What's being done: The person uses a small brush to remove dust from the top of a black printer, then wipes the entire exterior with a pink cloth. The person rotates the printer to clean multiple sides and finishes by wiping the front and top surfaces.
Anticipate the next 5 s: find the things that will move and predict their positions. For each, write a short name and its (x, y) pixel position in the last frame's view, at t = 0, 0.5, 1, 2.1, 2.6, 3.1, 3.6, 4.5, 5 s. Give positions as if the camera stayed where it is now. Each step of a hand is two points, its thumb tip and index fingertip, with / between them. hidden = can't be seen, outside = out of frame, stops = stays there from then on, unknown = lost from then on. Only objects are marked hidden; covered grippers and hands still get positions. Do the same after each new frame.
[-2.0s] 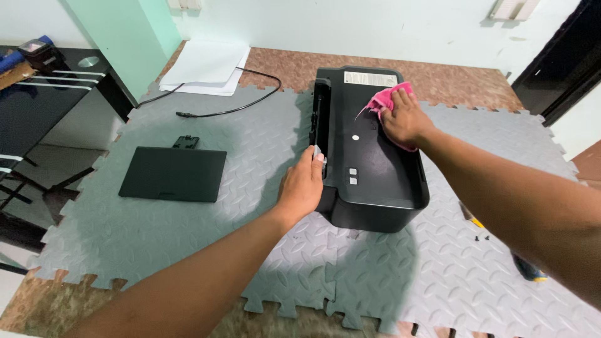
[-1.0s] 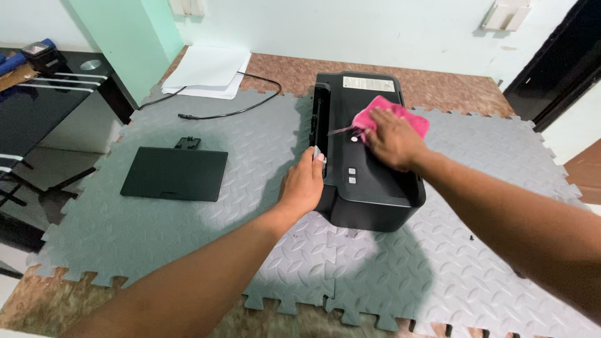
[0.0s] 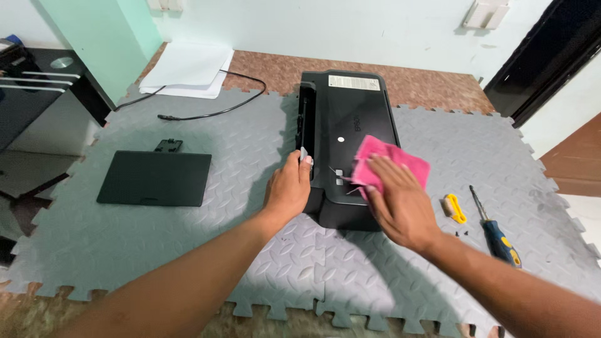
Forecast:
pink cloth: (391, 166) (405, 176) (405, 204) (339, 183) (333, 140) (350, 179) (317, 188) (303, 190) (293, 214)
left hand: (306, 159)/(299, 154) (306, 160)/(300, 158) (305, 159)/(298, 157) (299, 155)/(301, 160) (300, 156)/(301, 166) (300, 158)/(303, 160) (274, 179)/(275, 183) (321, 188)/(287, 159) (304, 206)/(295, 184)
right hand: (371, 188)/(374, 158) (411, 158)/(391, 165) (418, 186)/(396, 188) (332, 204)/(321, 173) (316, 151)/(317, 123) (338, 207)/(333, 168) (300, 220)/(290, 194) (356, 173)/(356, 163) (409, 173)/(386, 191)

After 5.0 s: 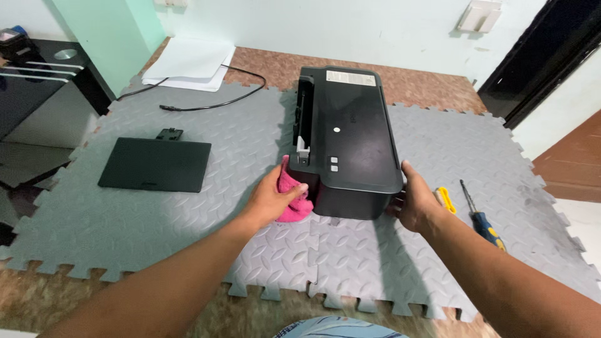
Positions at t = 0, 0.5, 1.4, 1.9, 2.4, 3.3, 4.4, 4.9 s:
black printer: (345, 143) (348, 140) (370, 107) (375, 106) (374, 104) (371, 107) stops
pink cloth: (294, 195) (294, 179) (335, 79) (338, 91) (319, 108) (334, 113) (319, 125) (307, 119)
left hand: (304, 188)/(297, 168) (307, 164)/(299, 146) (346, 95)/(329, 53) (337, 81)/(339, 57) (321, 70)/(332, 57) (337, 78)/(340, 62) (327, 71)/(334, 67) (309, 67)/(315, 66)
right hand: (405, 162)/(382, 180) (409, 136)/(382, 162) (433, 68)/(391, 103) (436, 67)/(394, 100) (435, 70)/(393, 108) (433, 72)/(392, 112) (435, 78)/(393, 121) (437, 80)/(401, 128)

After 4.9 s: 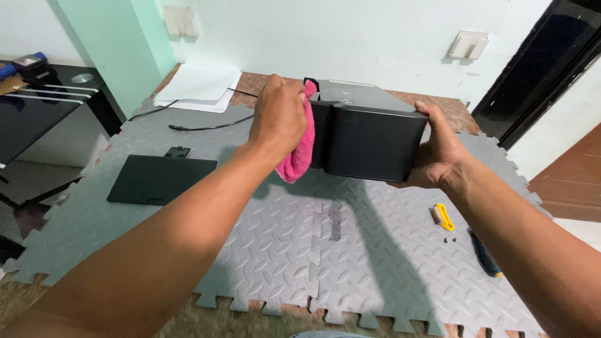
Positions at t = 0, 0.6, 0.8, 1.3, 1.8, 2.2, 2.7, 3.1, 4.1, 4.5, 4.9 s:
pink cloth: (299, 141) (295, 142) (321, 147) (346, 164) (321, 155) (328, 158) (354, 145) (369, 145) (390, 150) (334, 143) (300, 134)
left hand: (300, 94)/(305, 93) (297, 95)/(301, 93) (321, 104)/(328, 100) (363, 116)/(370, 110) (327, 111)/(332, 108) (340, 101)/(347, 98) (377, 126)/(375, 99) (386, 131)/(387, 98) (398, 129)/(408, 114) (331, 126)/(341, 103) (300, 116)/(308, 101)
right hand: (417, 104)/(389, 148) (416, 104)/(387, 148) (414, 102)/(381, 146) (416, 103)/(381, 138) (406, 105)/(375, 142) (413, 104)/(379, 136) (414, 103)/(378, 140) (414, 102)/(377, 133) (415, 105)/(374, 133) (410, 108)/(376, 142) (412, 108)/(379, 137)

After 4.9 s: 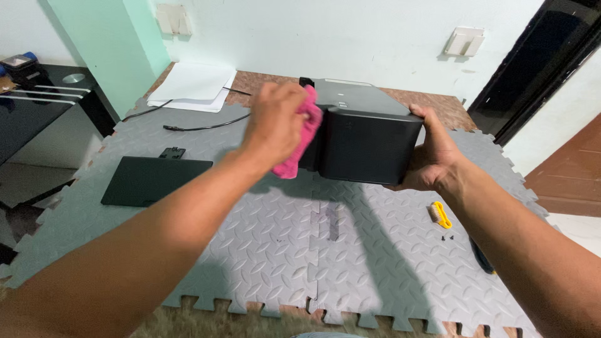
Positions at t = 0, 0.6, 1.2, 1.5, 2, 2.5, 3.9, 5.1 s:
pink cloth: (300, 133) (291, 135) (318, 125) (312, 153) (308, 147) (311, 139) (302, 163) (314, 144)
left hand: (300, 115)/(308, 99) (286, 113)/(289, 91) (313, 143)/(320, 119) (308, 168)/(314, 148) (304, 143)/(308, 120) (303, 133)/(311, 110) (294, 134)/(290, 121) (320, 108)/(321, 105)

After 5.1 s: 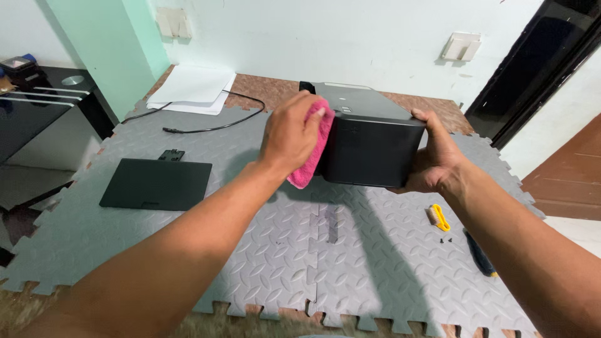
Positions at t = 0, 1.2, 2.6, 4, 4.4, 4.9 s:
black printer: (359, 135) (355, 136) (354, 135) (349, 132) stops
pink cloth: (314, 146) (302, 165) (303, 149) (353, 141) (368, 136) (374, 146)
left hand: (319, 111)/(320, 107) (309, 162)/(279, 132) (309, 136)/(284, 103) (339, 144)/(352, 120) (355, 141)/(374, 119) (368, 116)/(386, 95)
right hand: (414, 110)/(383, 146) (410, 114)/(382, 146) (410, 110)/(378, 145) (411, 104)/(377, 146) (408, 101)/(370, 137) (410, 97)/(369, 129)

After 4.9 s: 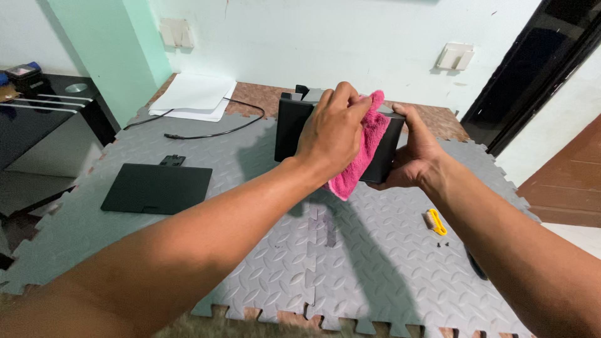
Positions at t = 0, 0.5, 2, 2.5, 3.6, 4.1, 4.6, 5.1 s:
black printer: (338, 134) (340, 137) (340, 168) (340, 170) (338, 171) (338, 171) (335, 170) (335, 163)
pink cloth: (362, 148) (367, 154) (314, 178) (321, 180) (370, 184) (385, 201) (382, 196) (389, 172)
left hand: (356, 120)/(372, 101) (365, 123)/(371, 125) (311, 150)/(314, 137) (321, 153)/(323, 140) (317, 163)/(307, 162) (274, 176)/(274, 189) (282, 175)/(295, 185) (280, 169)/(308, 175)
right hand: (396, 103)/(359, 134) (399, 111)/(365, 149) (386, 183)/(361, 191) (381, 180)/(363, 193) (385, 166)/(388, 158) (395, 188)/(385, 193) (388, 179)/(370, 180) (395, 149)/(372, 155)

